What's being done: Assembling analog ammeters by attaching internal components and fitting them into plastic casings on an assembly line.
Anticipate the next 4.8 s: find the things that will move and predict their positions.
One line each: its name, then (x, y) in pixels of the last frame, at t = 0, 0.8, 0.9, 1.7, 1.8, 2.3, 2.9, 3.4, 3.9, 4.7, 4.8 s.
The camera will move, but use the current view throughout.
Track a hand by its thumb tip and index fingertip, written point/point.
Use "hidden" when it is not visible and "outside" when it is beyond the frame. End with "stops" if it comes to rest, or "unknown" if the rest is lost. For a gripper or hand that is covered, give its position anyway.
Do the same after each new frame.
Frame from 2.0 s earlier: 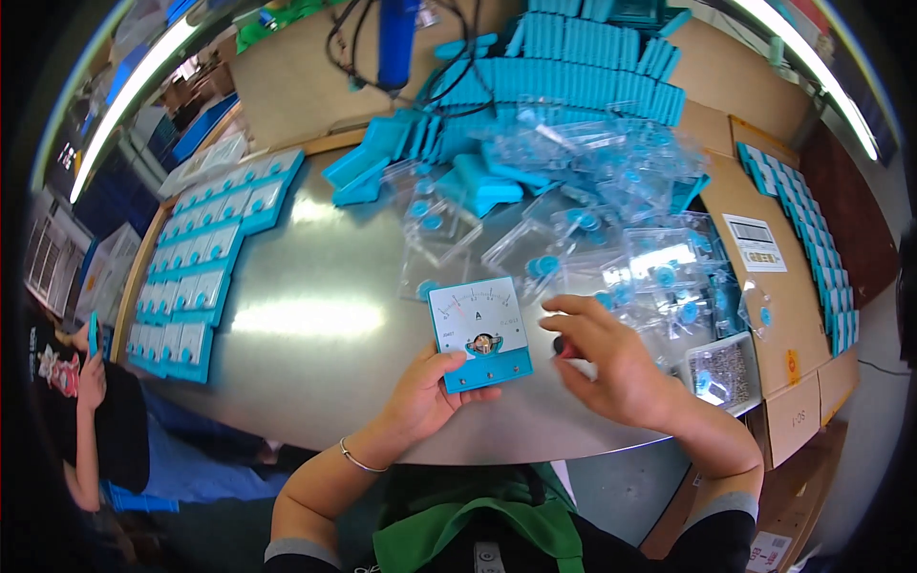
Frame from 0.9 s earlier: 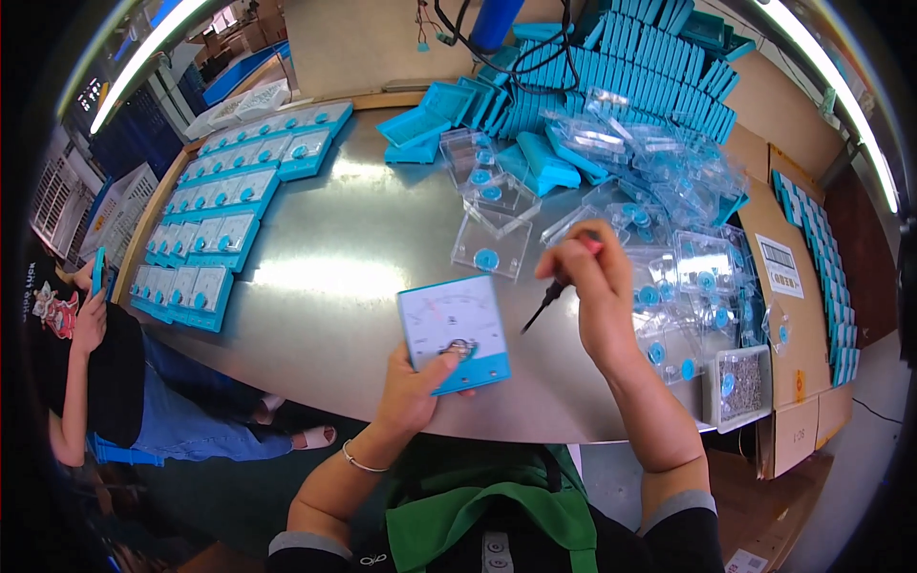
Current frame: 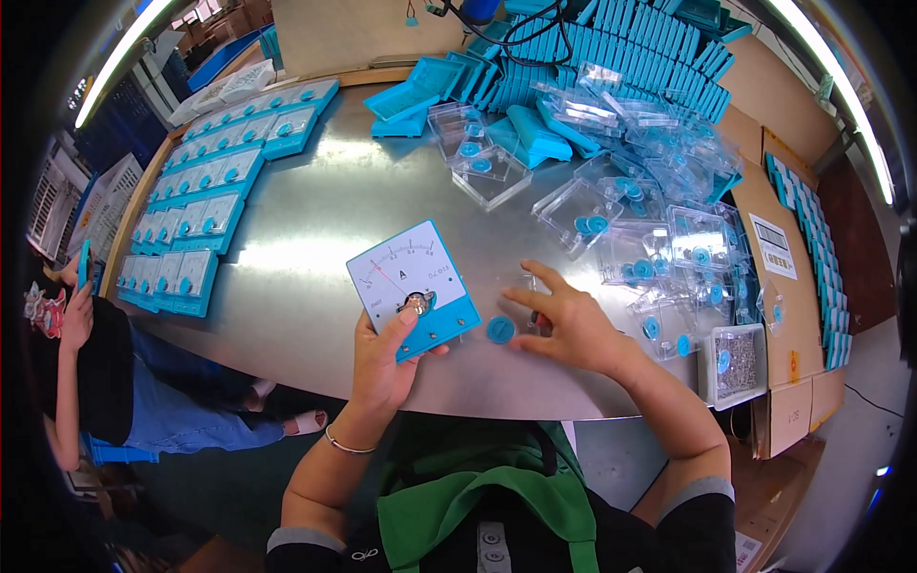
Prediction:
blue ammeter with white dial: (413, 289) (408, 310) (444, 321) (480, 335) (483, 346) (491, 353) (486, 379) (483, 383) (461, 353) (396, 309) (396, 309)
red-handled screwdriver: (537, 315) (551, 304) (545, 300) (526, 319) (528, 338) (561, 364) (518, 319) (515, 312) (547, 331) (514, 378) (514, 377)
clear cover with blue knob: (503, 305) (507, 289) (488, 286) (475, 315) (481, 327) (489, 339) (488, 369) (485, 373) (479, 318) (448, 352) (448, 352)
left hand: (405, 311)/(408, 290) (379, 315)/(406, 302) (392, 313)/(433, 306) (422, 318)/(475, 317) (441, 333)/(476, 324) (474, 382)/(485, 341) (475, 408)/(480, 375) (468, 414)/(476, 378) (457, 390)/(456, 338) (391, 336)/(402, 290) (394, 338)/(402, 289)
right hand: (524, 346)/(512, 301) (522, 334)/(519, 284) (514, 335)/(507, 279) (500, 355)/(488, 310) (505, 372)/(490, 320) (526, 370)/(521, 359) (488, 322)/(495, 312) (483, 320)/(494, 315) (512, 376)/(497, 291) (487, 385)/(458, 327) (487, 387)/(460, 328)

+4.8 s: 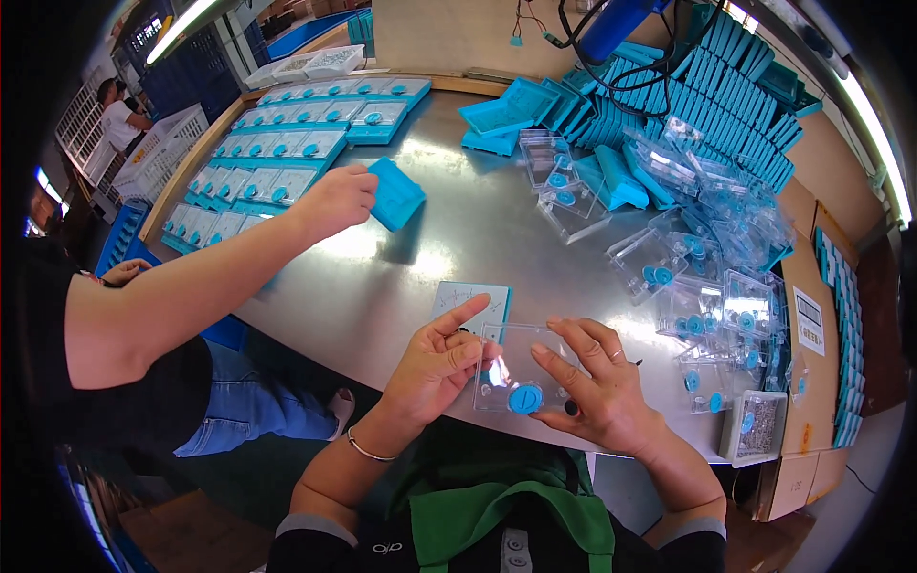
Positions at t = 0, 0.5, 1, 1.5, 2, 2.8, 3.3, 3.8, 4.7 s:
blue ammeter with white dial: (471, 312) (471, 312) (471, 312) (524, 342) (510, 351) (539, 371) (544, 378) (551, 384) (527, 375)
red-handled screwdriver: (576, 405) (634, 359) (552, 381) (580, 406) (614, 365) (594, 362) (595, 370) (600, 380) (579, 428)
clear cover with blue knob: (519, 371) (586, 323) (588, 334) (588, 334) (590, 335) (545, 347) (545, 355) (552, 365) (528, 363)
left hand: (473, 348)/(484, 303) (369, 354)/(365, 325) (440, 355)/(430, 310) (461, 360)/(470, 337) (489, 373)/(495, 353) (485, 348)/(531, 356) (485, 352)/(534, 364) (496, 358)/(540, 365) (507, 400)/(522, 374)
right hand: (546, 410)/(540, 352) (601, 382)/(616, 321) (529, 388)/(540, 344) (551, 383)/(541, 370) (596, 373)/(600, 335) (560, 391)/(562, 339) (561, 397)/(559, 353) (565, 411)/(564, 363) (562, 387)/(551, 386)

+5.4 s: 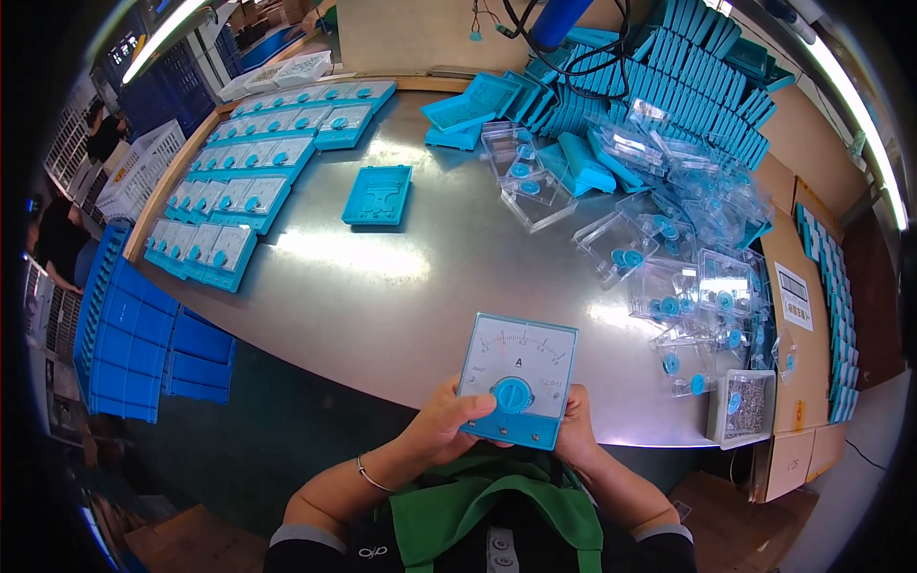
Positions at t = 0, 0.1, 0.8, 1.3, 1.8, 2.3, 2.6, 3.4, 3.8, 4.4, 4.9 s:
blue ammeter with white dial: (517, 381) (518, 380) (375, 309) (342, 360) (378, 344) (404, 337) (393, 340) (422, 348) (464, 302) (324, 162) (326, 148)
red-handled screwdriver: (523, 382) (517, 375) (480, 332) hidden hidden hidden hidden hidden (534, 344) (611, 371) (792, 339)
clear cover with blue knob: (519, 368) (519, 367) (369, 315) (332, 355) (355, 338) (386, 338) (378, 341) (406, 346) (468, 290) (325, 157) (328, 143)
blue plastic back casing: (378, 196) (378, 196) (378, 196) (390, 230) (498, 304) (459, 343) (436, 347) (450, 344) (475, 352) (341, 178) hidden
left hand: (488, 399)/(512, 382) (489, 397)/(513, 381) (407, 329)/(352, 273) (360, 372)/(347, 294) (370, 361)/(388, 282) (420, 381)/(404, 287) (417, 388)/(403, 292) (446, 392)/(426, 296) (471, 367)/(479, 307) (319, 193)/(335, 157) (419, 248)/(447, 207)
right hand: (519, 411)/(514, 399) (519, 410)/(514, 398) (421, 344)/(432, 322) (423, 254)/(424, 242) (524, 345)/(519, 297) (486, 403)/(484, 311) (462, 412)/(459, 319) (462, 406)/(475, 314) (510, 280)/(494, 270) (577, 343)/(562, 323) (785, 342)/(784, 332)

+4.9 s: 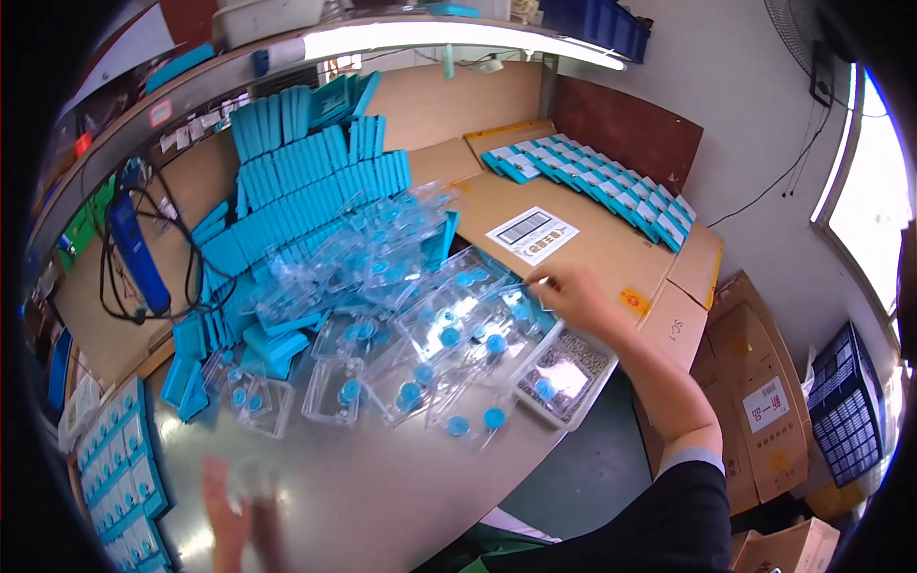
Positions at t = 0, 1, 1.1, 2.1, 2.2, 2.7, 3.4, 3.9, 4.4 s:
red-handled screwdriver: (545, 282) hidden hidden hidden hidden hidden hidden (307, 528) (337, 513)
blue ammeter with white dial: hidden (641, 218) (636, 221) (600, 246) (594, 250) (601, 196) (316, 494) (310, 539) (343, 540)
blue ammeter with white dial: hidden (600, 196) (597, 200) (521, 309) stops
blue ammeter with white dial: hidden (619, 204) (613, 208) (545, 285) stops
left hand: (242, 506)/(225, 468) (460, 526)/(466, 489) (461, 522)/(467, 486) (394, 563)/(391, 549) (390, 567)/(384, 554) (394, 559)/(389, 546) (300, 520)/(325, 491) (313, 555)/(313, 533) (352, 561)/(345, 540)
right hand: (540, 294)/(532, 286) (636, 230)/(641, 225) (634, 237)/(638, 233) (605, 260)/(612, 257) (600, 265)/(607, 258) (603, 260)/(604, 253) (379, 473)/(353, 469) (292, 507)/(303, 497) (321, 503)/(324, 491)

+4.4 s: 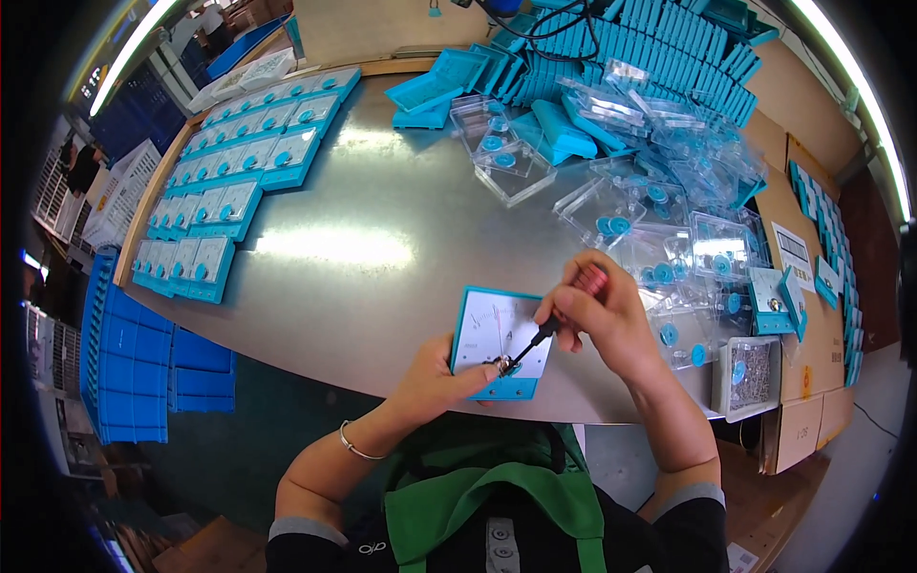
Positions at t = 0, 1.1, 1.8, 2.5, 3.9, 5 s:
red-handled screwdriver: (557, 318) hidden (554, 296) (536, 320) (581, 282) (528, 323)
blue ammeter with white dial: (502, 344) (412, 292) (380, 308) (444, 276) (438, 297) (476, 331)
clear cover with blue knob: (481, 129) (486, 139) (514, 288) (507, 305) (520, 256) (468, 309)
left hand: (494, 371)/(498, 344) (414, 327)/(408, 300) (381, 326)/(382, 307) (440, 291)/(447, 275) (399, 298)/(430, 288) (430, 321)/(473, 315)
right hand: (556, 297)/(564, 288) (526, 182)/(530, 178) (530, 313)/(529, 269) (513, 344)/(514, 302) (536, 311)/(536, 258) (497, 353)/(487, 303)

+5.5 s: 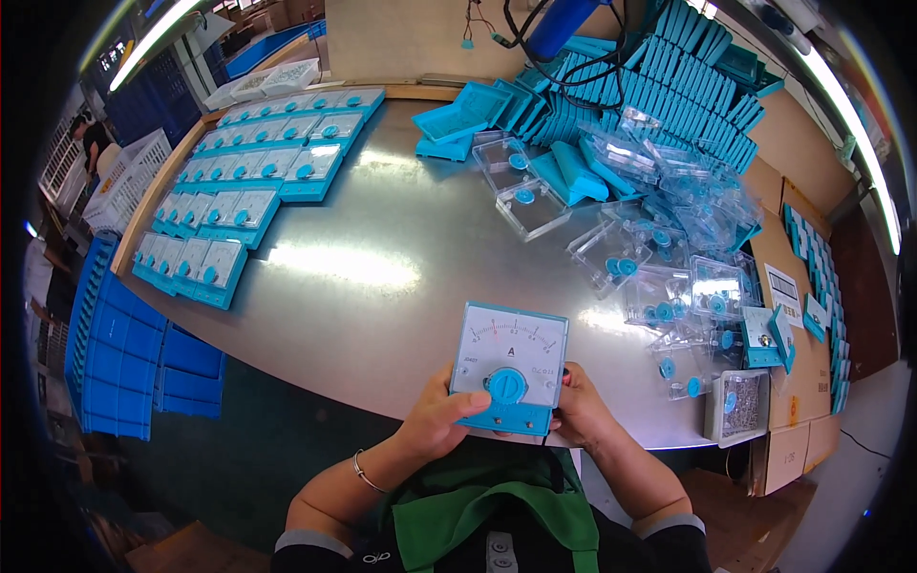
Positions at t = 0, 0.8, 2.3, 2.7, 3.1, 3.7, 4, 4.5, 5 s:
red-handled screwdriver: (563, 390) (506, 260) (516, 353) (503, 366) (497, 368) (490, 354) (481, 344) (573, 365) (774, 383)
blue ammeter with white dial: (507, 368) (421, 278) (426, 342) (411, 346) (419, 350) (426, 304) (402, 311) (288, 221) (300, 220)
clear cover with blue knob: (509, 354) (401, 266) (405, 341) (391, 345) (403, 349) (417, 297) (404, 301) (288, 212) (300, 213)
blue plastic back casing: (446, 122) (446, 122) (460, 332) (450, 342) (446, 338) (447, 310) (412, 351) (293, 241) (296, 249)
left hand: (483, 395)/(499, 361) (435, 288)/(401, 229) (455, 385)/(423, 283) (447, 389)/(414, 286) (461, 396)/(423, 290) (448, 349)/(440, 275) (411, 358)/(424, 315) (273, 267)/(282, 218) (372, 306)/(376, 249)
right hand: (534, 383)/(522, 383) (466, 274)/(470, 254) (478, 388)/(494, 304) (462, 401)/(484, 313) (457, 393)/(482, 311) (462, 306)/(450, 301) (455, 287)/(440, 299) (555, 371)/(541, 347) (787, 366)/(791, 366)

